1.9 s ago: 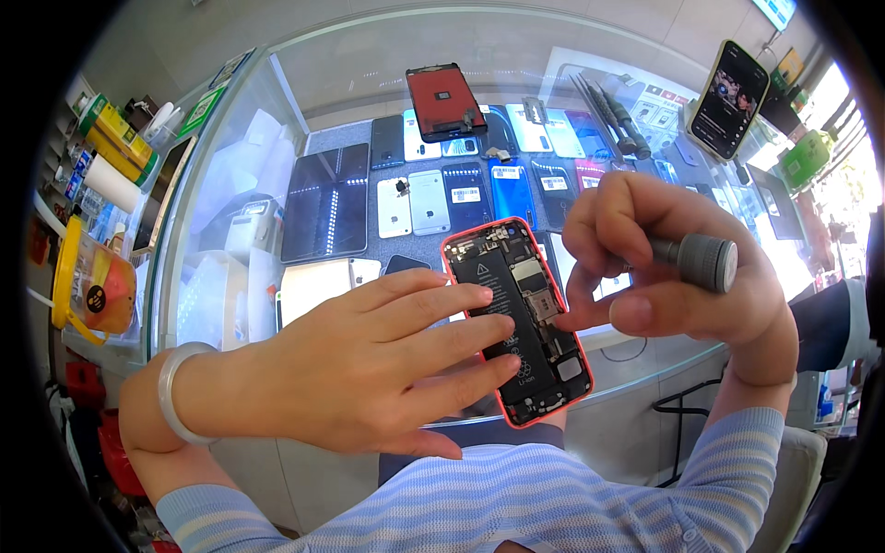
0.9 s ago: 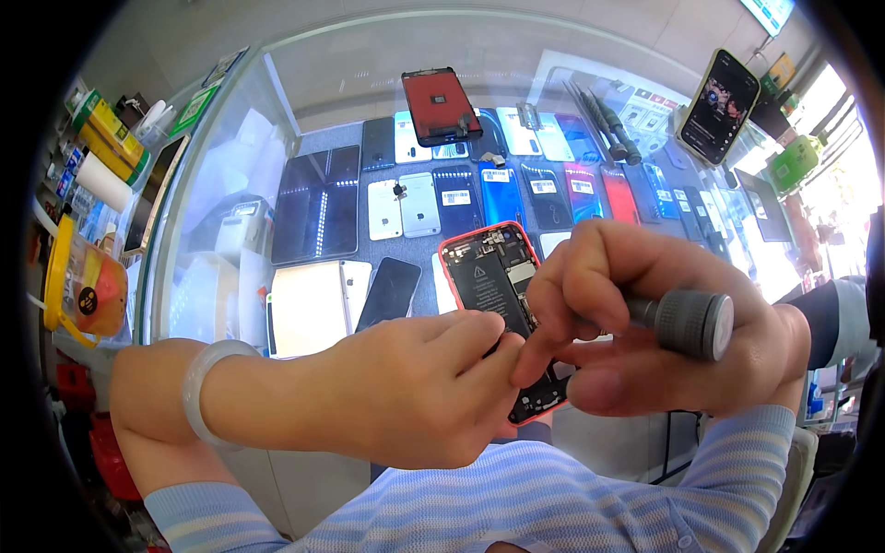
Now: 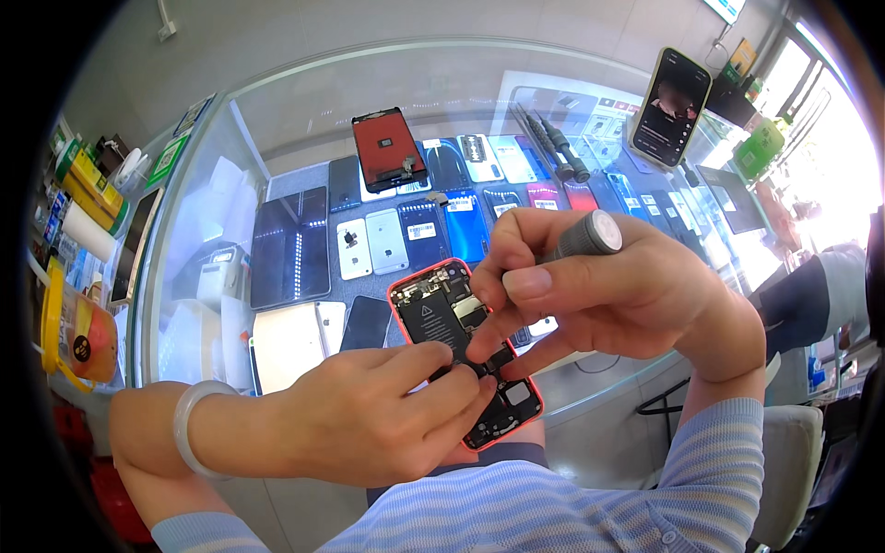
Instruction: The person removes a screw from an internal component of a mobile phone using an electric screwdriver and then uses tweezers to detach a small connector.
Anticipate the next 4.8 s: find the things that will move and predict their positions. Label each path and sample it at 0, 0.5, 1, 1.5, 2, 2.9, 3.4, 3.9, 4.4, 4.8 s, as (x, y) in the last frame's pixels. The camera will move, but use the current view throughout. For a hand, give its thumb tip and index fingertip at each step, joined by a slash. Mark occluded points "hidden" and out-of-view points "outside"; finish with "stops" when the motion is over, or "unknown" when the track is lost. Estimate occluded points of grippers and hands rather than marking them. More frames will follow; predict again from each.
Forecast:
grey screwdriver with thick round cap: (564, 249) (560, 276) (552, 302) (556, 205) (538, 226) (536, 222) (554, 195) (540, 189) (526, 218) (526, 199)
tiny silver metal bracket: hidden hidden hidden (481, 227) (487, 256) (495, 305) (495, 305) (495, 305) hidden hidden
left hand: (457, 439)/(477, 392) (454, 435)/(482, 390) (454, 439)/(479, 397) (463, 439)/(476, 393) (468, 449)/(500, 375) (458, 444)/(489, 389) (462, 441)/(497, 378) (462, 431)/(481, 391) (463, 430)/(485, 392) (470, 433)/(494, 389)
right hand: (510, 283)/(520, 276) (506, 312)/(521, 298) (499, 376)/(502, 334) (480, 239)/(492, 220) (466, 274)/(471, 240) (521, 171)/(481, 223) (475, 247)/(479, 184) (495, 244)/(526, 69) (482, 269)/(518, 102) (492, 227)/(514, 104)

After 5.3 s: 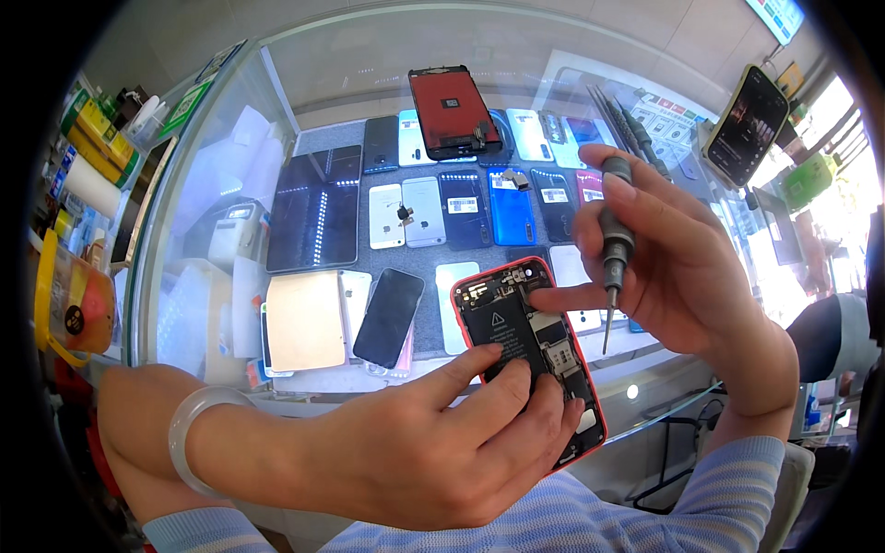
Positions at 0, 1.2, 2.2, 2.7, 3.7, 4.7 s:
grey screwdriver with thick round cap: (615, 242) (625, 231) (630, 182) (641, 196) (659, 196) (638, 259)
left hand: (524, 454)/(553, 413) (506, 446)/(551, 405) (513, 446)/(548, 348) (491, 439)/(547, 308) (495, 441)/(535, 324) (499, 429)/(504, 343)
right hand: (622, 167)/(575, 151) (626, 177)/(569, 152) (624, 153)/(608, 89) (599, 229)/(628, 76) (595, 272)/(648, 103) (585, 311)/(653, 134)

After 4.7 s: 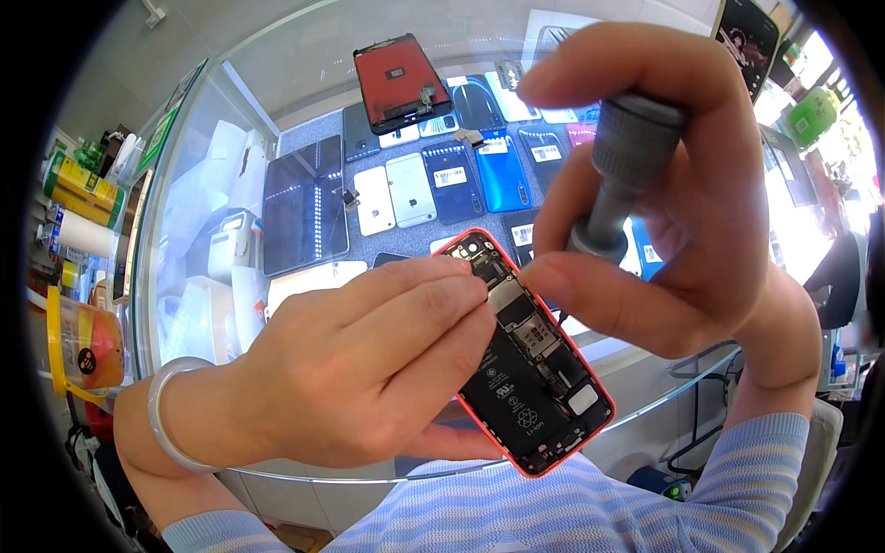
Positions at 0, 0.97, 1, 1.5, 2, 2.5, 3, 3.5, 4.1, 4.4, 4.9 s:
grey screwdriver with thick round cap: (613, 207) (635, 267) (636, 267) (634, 299) (680, 56) (659, 108) (663, 112) (663, 112) (694, 39) (668, 45) (648, 75)
left hand: (483, 418)/(470, 324) (480, 442)/(500, 407) (479, 442)/(500, 414) (487, 436)/(495, 424) (482, 431)/(491, 416) stops
right hand: (554, 281)/(599, 46) (569, 323)/(619, 118) (567, 321)/(622, 115) (563, 341)/(583, 129) (649, 56)/(643, 14) (647, 88)/(630, 71) (645, 82)/(634, 71) (654, 70)/(647, 60) (681, 33)/(668, 2) (662, 57)/(662, 44) (663, 92)/(670, 86)

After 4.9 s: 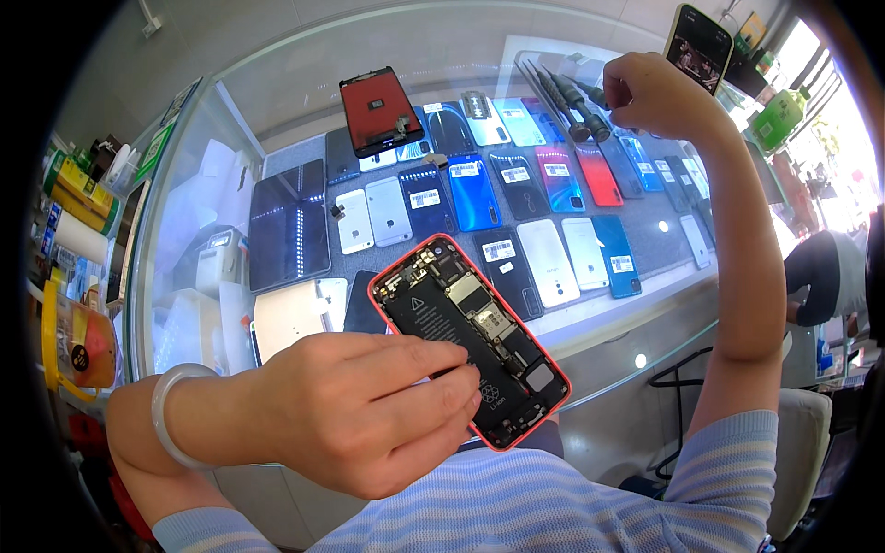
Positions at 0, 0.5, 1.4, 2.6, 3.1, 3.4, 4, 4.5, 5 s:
grey screwdriver with thick round cap: (599, 97) (607, 115) stops
dark metal screwdriver with dimpled grip: (561, 105) (561, 105) (612, 92) (575, 273) (581, 268) (575, 257) (574, 286) (578, 249) (536, 307)
left hand: (448, 419)/(457, 402) (440, 410)/(446, 403) (458, 416)/(455, 385) (477, 437)/(487, 385) (471, 434)/(490, 382) (470, 437)/(472, 384) (464, 433)/(469, 381) (468, 434)/(472, 381) (460, 429)/(469, 382)
right hand: (619, 111)/(626, 105) (608, 86)/(617, 83) (609, 99)/(604, 88) (690, 327)/(637, 59) (616, 341)/(614, 69) (512, 339)/(585, 18) (557, 328)/(487, 223) (532, 318)/(512, 113) (562, 329)/(557, 224)

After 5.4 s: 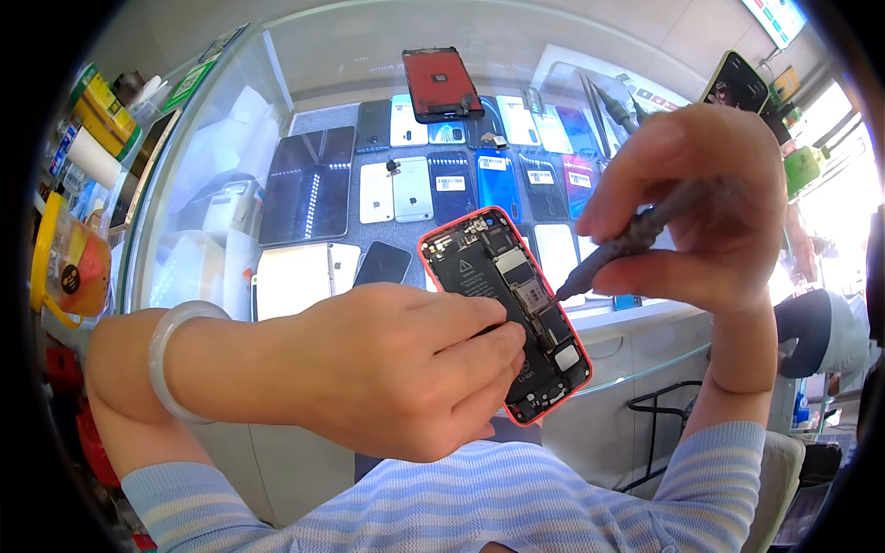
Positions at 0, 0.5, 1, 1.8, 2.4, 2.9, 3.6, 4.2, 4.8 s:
dark metal screwdriver with dimpled grip: (632, 238) (641, 252) (626, 258) (629, 257) (624, 260) (616, 272) (671, 138) (619, 89) (641, 144)
right hand: (617, 272)/(663, 150) (605, 321)/(657, 177) (575, 309)/(680, 130) (588, 326)/(589, 192) (575, 332)/(544, 271) (571, 312)/(556, 260) (614, 180)/(655, 26) (576, 126)/(580, 88) (573, 154)/(571, 150)

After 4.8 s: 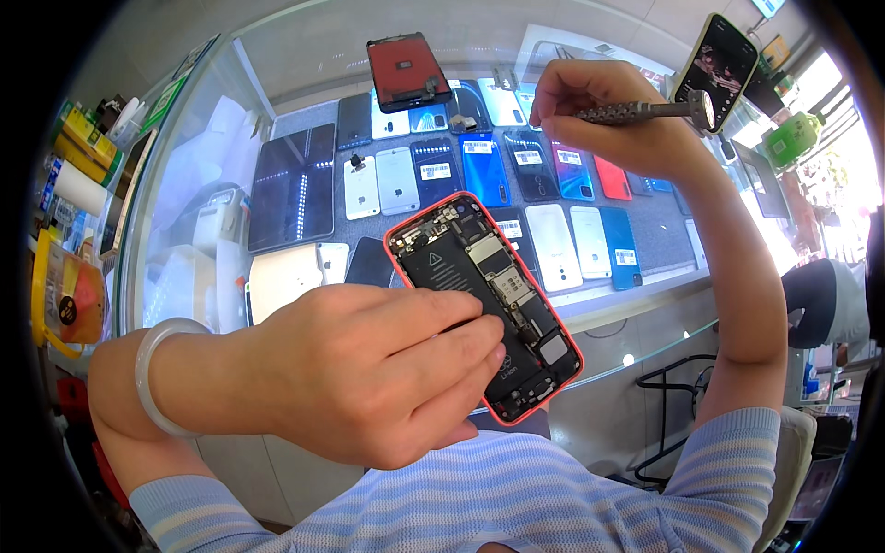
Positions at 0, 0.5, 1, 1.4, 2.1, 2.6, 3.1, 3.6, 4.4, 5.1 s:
dark metal screwdriver with dimpled grip: (625, 113) (630, 66) (606, 68) (606, 202) (587, 229) (564, 317) (603, 307) (587, 329) (583, 307) (590, 300)
left hand: (464, 411)/(476, 354) (465, 413)/(474, 355) (460, 408)/(466, 357) (463, 416)/(496, 342) (468, 403)/(494, 354) (457, 399)/(492, 349) (459, 391)/(494, 345) (466, 400)/(495, 349) (460, 396)/(491, 348) (461, 395)/(492, 346)
right hand: (553, 130)/(551, 125) (544, 95)/(547, 73) (576, 112)/outside (550, 311)/(617, 19) (541, 314)/(583, 155) (555, 363)/(548, 295) (587, 391)/(509, 355) (548, 366)/(514, 297) (578, 368)/(557, 255) (570, 323)/(543, 170)

